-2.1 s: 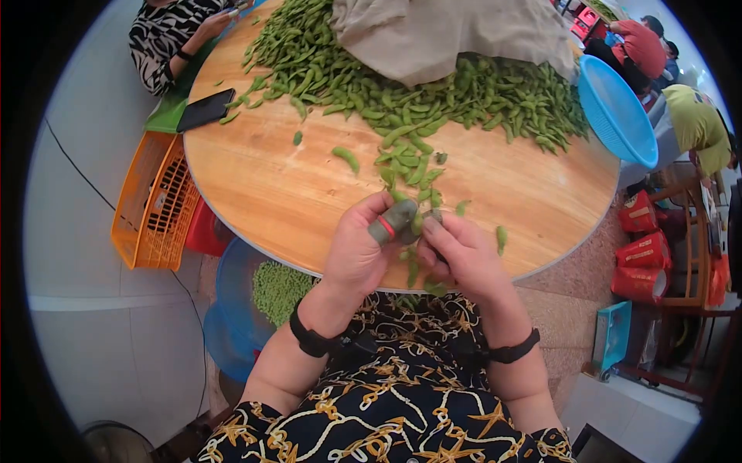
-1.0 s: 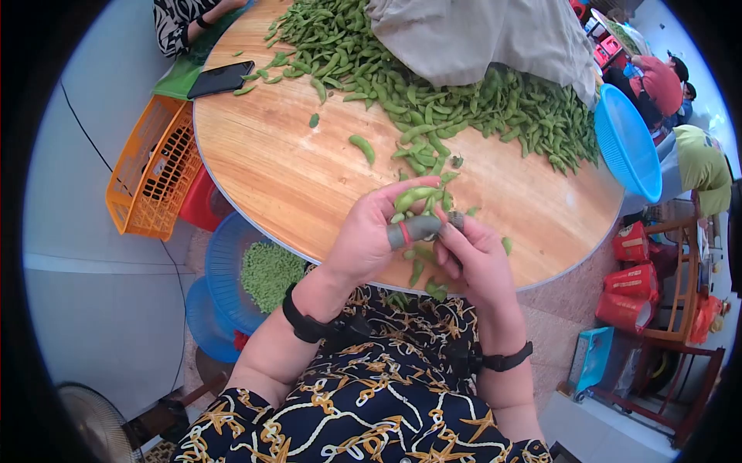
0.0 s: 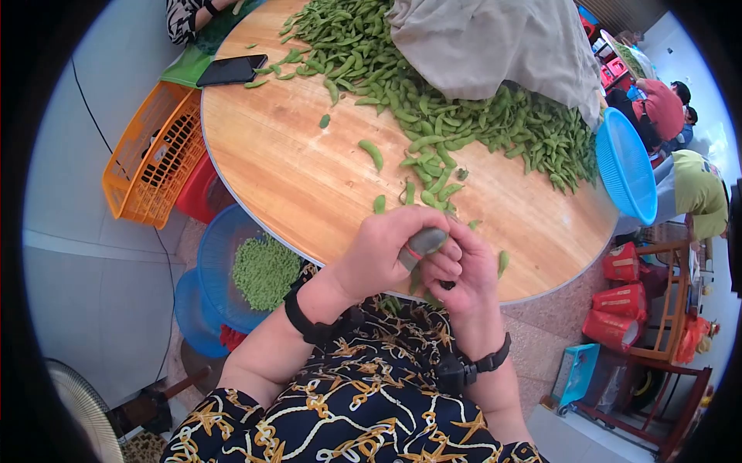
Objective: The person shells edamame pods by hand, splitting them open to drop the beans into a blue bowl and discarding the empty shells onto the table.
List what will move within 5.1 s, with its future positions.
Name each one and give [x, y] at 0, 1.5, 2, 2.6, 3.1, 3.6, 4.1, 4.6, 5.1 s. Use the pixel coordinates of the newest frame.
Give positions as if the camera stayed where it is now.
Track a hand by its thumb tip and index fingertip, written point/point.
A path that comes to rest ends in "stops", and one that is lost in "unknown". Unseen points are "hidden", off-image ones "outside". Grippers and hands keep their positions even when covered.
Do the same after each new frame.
small black-handled knife: [446, 282] [464, 249] [470, 240] [543, 234] [503, 287] [447, 220] [452, 269] [444, 267] hidden
green edamame pod: hidden [421, 258] [425, 256] [494, 237] [463, 316] hidden hidden hidden hidden
green edamame pod: hidden hidden hidden [433, 212] [433, 212] [429, 205] [432, 234] [419, 233] [406, 231]
left hand: [432, 237]/[442, 219] [430, 238]/[437, 243] [426, 239]/[438, 233] [402, 227]/[418, 223] [416, 244]/[420, 232] [410, 258]/[415, 243] [418, 224]/[426, 217] [427, 228]/[426, 220] [422, 249]/[414, 230]
right hand: [453, 221]/[451, 229] [441, 242]/[452, 243] [446, 235]/[445, 237] [520, 218]/[514, 225] [488, 273]/[487, 259] [435, 216]/[438, 207] [442, 238]/[432, 250] [438, 240]/[430, 261] [425, 245]/[415, 260]

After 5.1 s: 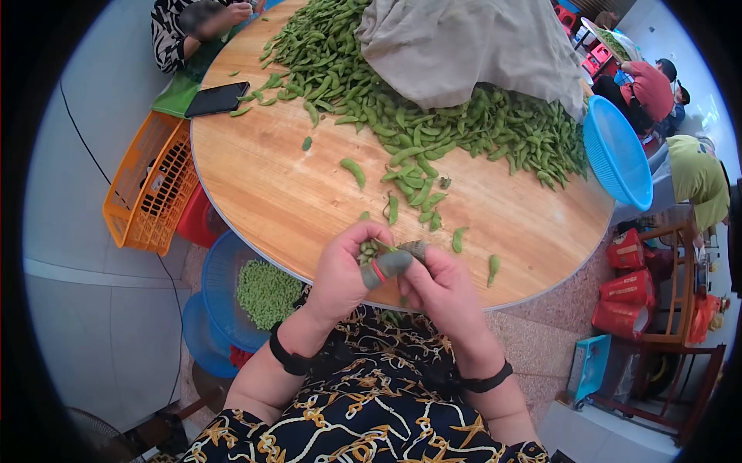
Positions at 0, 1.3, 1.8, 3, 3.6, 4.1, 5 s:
small black-handled knife: hidden [423, 275] [430, 297] [442, 252] [422, 288] [425, 277] [430, 258]
green edamame pod: hidden [406, 242] [411, 267] [408, 237] hidden hidden hidden
green edamame pod: [393, 208] [393, 208] [393, 208] [393, 208] [393, 208] [393, 208] [392, 245]
green edamame pod: hidden hidden hidden hidden [398, 260] [370, 223] hidden
left hand: [403, 262]/[394, 244] [393, 230]/[391, 225] [403, 255]/[411, 247] [406, 245]/[413, 230] [391, 253]/[397, 244] [361, 228]/[366, 219] [392, 248]/[388, 237]
right hand: [406, 258]/[398, 274] [422, 248]/[407, 266] [424, 263]/[415, 275] [423, 245]/[418, 252] [413, 257]/[406, 273] [394, 236]/[392, 246] [409, 259]/[406, 262]

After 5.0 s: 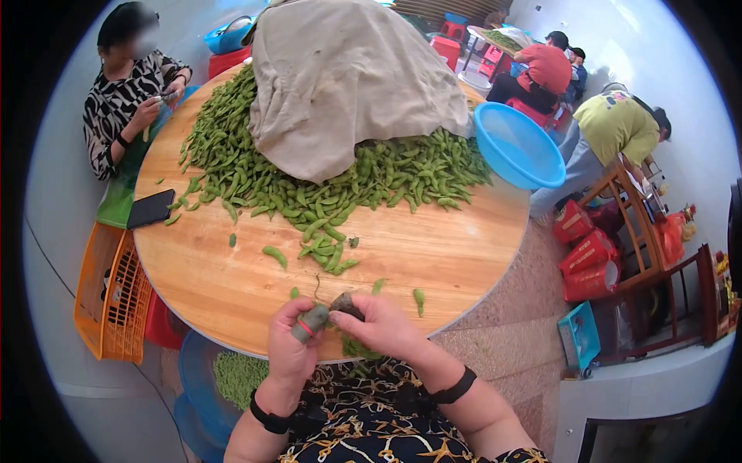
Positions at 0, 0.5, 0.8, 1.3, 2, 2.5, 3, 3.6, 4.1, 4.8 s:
small black-handled knife: [352, 311] [348, 341] [353, 325] [361, 302] [359, 340] [354, 318] [349, 297] [353, 310] [359, 318] hidden
green edamame pod: [322, 308] [326, 328] [331, 327] hidden hidden hidden hidden hidden hidden hidden
green edamame pod: [345, 266] [345, 266] [345, 266] [332, 299] [335, 318] [328, 304] [316, 308] [329, 341] [362, 354] hidden
left hand: [316, 313]/[311, 304] [311, 316]/[307, 309] [316, 326]/[315, 322] [337, 322]/[339, 300] [327, 309]/[323, 307] [339, 316]/[330, 307] [327, 316]/[320, 281] [323, 334]/[307, 282] [294, 336]/[298, 327] [182, 351]/[175, 337]
right hand: [334, 317]/[335, 320] [335, 323]/[338, 340] [340, 313]/[340, 319] [342, 312]/[354, 310] [346, 321]/[346, 336] [338, 320]/[336, 330] [330, 302]/[329, 293] [331, 319]/[332, 322] [344, 329]/[339, 326] [305, 293]/[301, 290]

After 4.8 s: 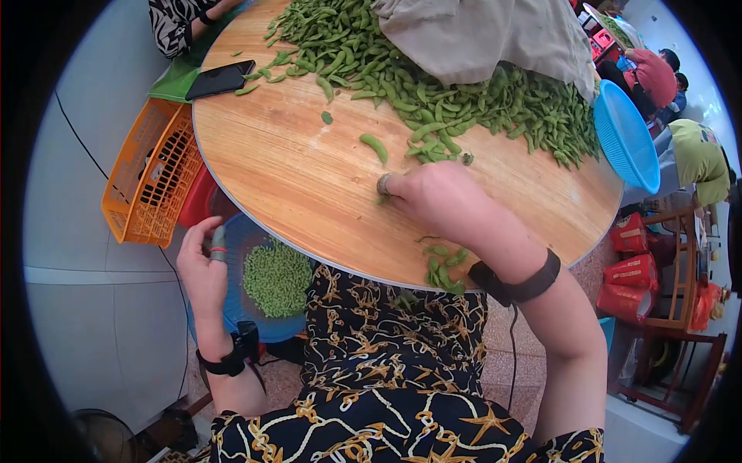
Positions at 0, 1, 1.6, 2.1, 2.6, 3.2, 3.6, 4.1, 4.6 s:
small black-handled knife: hidden [452, 250] [462, 231] [464, 217] [472, 234] [471, 241] [470, 246] [469, 253] [466, 258]
green edamame pod: hidden [416, 201] [422, 216] [433, 217] [440, 216] hidden hidden hidden hidden
curved green edamame pod: [376, 146] [376, 146] [376, 146] [376, 146] [376, 146] [377, 160] [463, 224] [429, 207] [426, 212]
left hand: [222, 239]/[217, 221] [426, 210]/[424, 204] [437, 230]/[426, 209] [432, 232]/[433, 205] [427, 228]/[433, 212] [444, 276]/[455, 279] [451, 238]/[464, 195] [437, 206]/[446, 202] [442, 214]/[446, 215]
right hand: [407, 197]/[401, 193] [443, 224]/[436, 246] [442, 226]/[437, 238] [444, 214]/[443, 217] [453, 208]/[453, 217] [394, 157]/[395, 154] [462, 201]/[472, 200] [463, 228]/[454, 251] [465, 228]/[456, 247]

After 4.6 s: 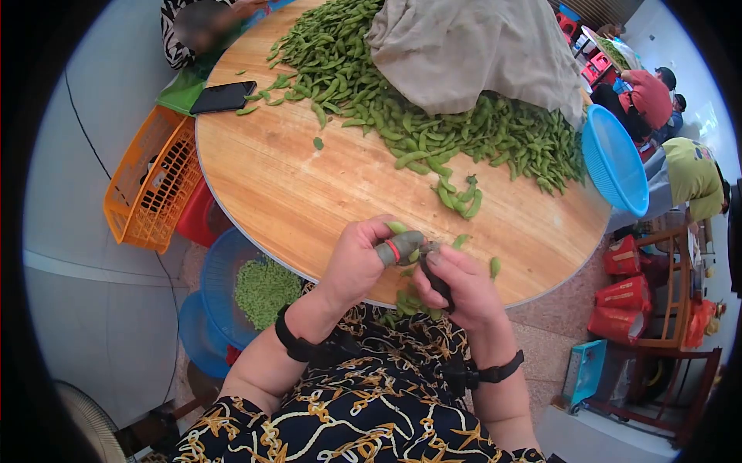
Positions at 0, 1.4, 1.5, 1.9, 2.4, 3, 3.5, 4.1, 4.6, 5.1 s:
small black-handled knife: [436, 280] [449, 260] [445, 250] [435, 303] [444, 246] [457, 250] [443, 246] [456, 264] [451, 272] [446, 279]
curved green edamame pod: [402, 236] [415, 243] [412, 245] [404, 284] hidden hidden hidden hidden hidden hidden
green edamame pod: [445, 198] [445, 198] [445, 198] [445, 198] [445, 198] [445, 198] [445, 198] [445, 198] [451, 191] [428, 245]
left hand: [415, 239]/[420, 240] [425, 252]/[421, 189] [421, 254]/[416, 181] [421, 277]/[437, 250] [412, 248]/[416, 235] [417, 254]/[419, 248] [404, 258]/[409, 244] [409, 242]/[418, 245] [409, 235]/[419, 229] [416, 235]/[430, 224]
right hand: [435, 252]/[426, 270] [434, 237]/[426, 242] [427, 237]/[419, 240] [434, 248]/[429, 254] [421, 239]/[430, 243] [432, 245]/[436, 250] [421, 240]/[427, 247] [444, 237]/[439, 242] [467, 211]/[475, 208] [442, 245]/[430, 262]

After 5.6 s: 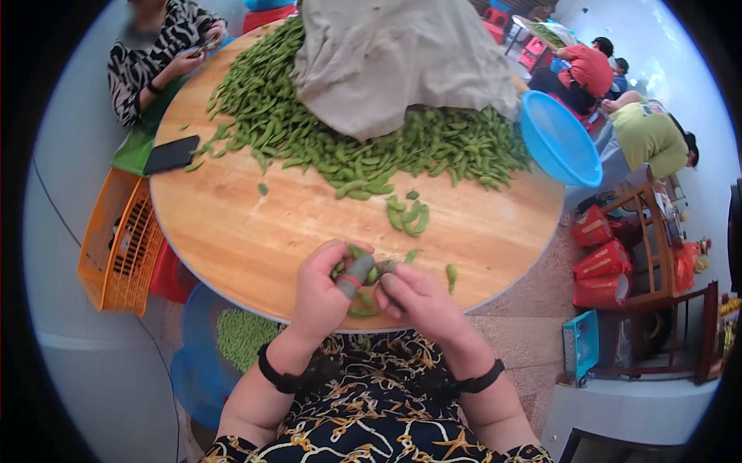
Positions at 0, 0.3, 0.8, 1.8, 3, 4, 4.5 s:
small black-handled knife: [392, 299] [391, 301] [397, 266] hidden [401, 294] [409, 266] [427, 265]
green edamame pod: [369, 272] [370, 285] [362, 252] [384, 313] hidden hidden hidden
green edamame pod: [394, 218] [394, 218] [394, 218] [394, 218] [371, 260] [377, 259] [410, 254]
left hand: [366, 263]/[364, 259] [368, 270]/[374, 272] [372, 259]/[368, 250] [359, 258]/[362, 256] [368, 255]/[368, 262] [382, 269]/[380, 247] [386, 279]/[384, 247]
right hand: [386, 277]/[385, 301] [383, 278]/[379, 297] [381, 260]/[386, 267] [397, 267]/[389, 271] [395, 269]/[389, 296] [393, 269]/[387, 275] [406, 262]/[406, 250]

